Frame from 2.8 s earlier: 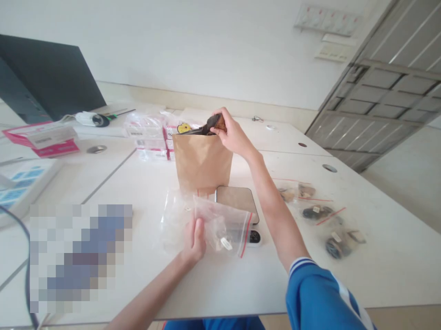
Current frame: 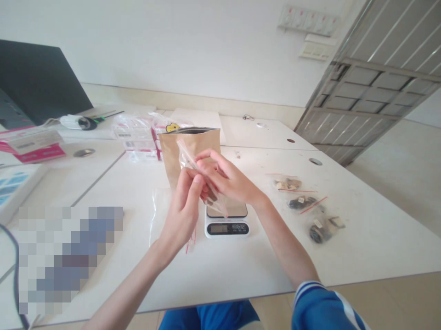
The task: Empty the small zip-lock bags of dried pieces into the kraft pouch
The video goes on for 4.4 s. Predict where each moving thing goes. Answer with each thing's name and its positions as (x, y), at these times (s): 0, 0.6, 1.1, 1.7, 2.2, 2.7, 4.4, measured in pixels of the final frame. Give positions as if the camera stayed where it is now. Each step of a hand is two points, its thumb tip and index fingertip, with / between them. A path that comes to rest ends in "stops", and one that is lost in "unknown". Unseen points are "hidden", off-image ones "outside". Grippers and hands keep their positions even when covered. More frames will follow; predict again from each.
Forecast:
zip-lock bag of brown dried slices: (203, 183) (200, 191) (198, 194) (184, 185) (189, 197) (193, 201) (186, 198)
dark-edged dried slices: hidden hidden (194, 194) (176, 188) (191, 190) (193, 202) (198, 123)
bunch of brown dried slices: hidden hidden (208, 201) (193, 194) (195, 211) hidden (191, 210)
left hand: (200, 173)/(205, 184) (196, 178)/(194, 195) (159, 206)/(164, 236) (172, 185)/(189, 178) (177, 189)/(190, 189) unknown
right hand: (198, 161)/(194, 163) (197, 186)/(186, 173) (216, 171)/(218, 160) (196, 162)/(203, 161) (193, 186)/(185, 193) (188, 217)/(186, 203) (192, 127)/(190, 114)

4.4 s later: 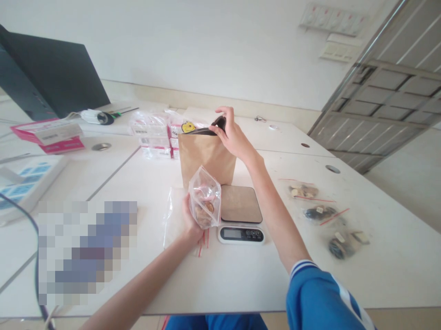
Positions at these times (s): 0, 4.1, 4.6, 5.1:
zip-lock bag of brown dried slices: (205, 200) (208, 201) (213, 195) (215, 200)
bunch of brown dried slices: (205, 212) (214, 118) (214, 128) hidden
left hand: (192, 192)/(204, 190) (195, 193)/(202, 195) (200, 191)/(209, 188) (202, 190)/(210, 188)
right hand: (212, 126)/(211, 113) (208, 118)/(208, 108) (206, 131)/(201, 127) (215, 145)/(214, 147)

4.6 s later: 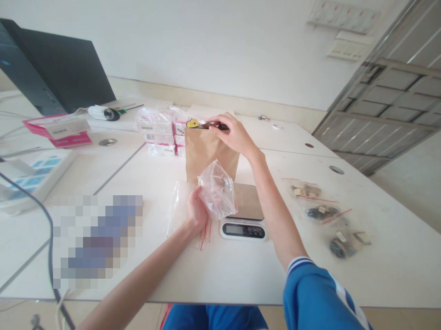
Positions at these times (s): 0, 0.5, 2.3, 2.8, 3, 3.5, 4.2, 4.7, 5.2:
zip-lock bag of brown dried slices: (217, 191) (219, 195) (196, 216) stops
zip-lock bag of black and cream pieces: (346, 242) (346, 242) (349, 244) (340, 230) (287, 227) (223, 224) (247, 225) (257, 233) (224, 229)
left hand: (203, 187)/(212, 185) (205, 186)/(214, 184) (204, 217)/(207, 205) (204, 208)/(204, 208) (246, 239)/(249, 240) (220, 226)/(226, 213) (213, 224)/(212, 242) (227, 245)/(231, 255) unknown
right hand: (211, 128)/(206, 124) (220, 141)/(219, 144) (334, 222)/(327, 223) (345, 214)/(343, 216) (298, 213)/(296, 210) (223, 245)/(231, 253) (283, 214)/(285, 234) (289, 215)/(290, 236) (251, 202)/(254, 219)

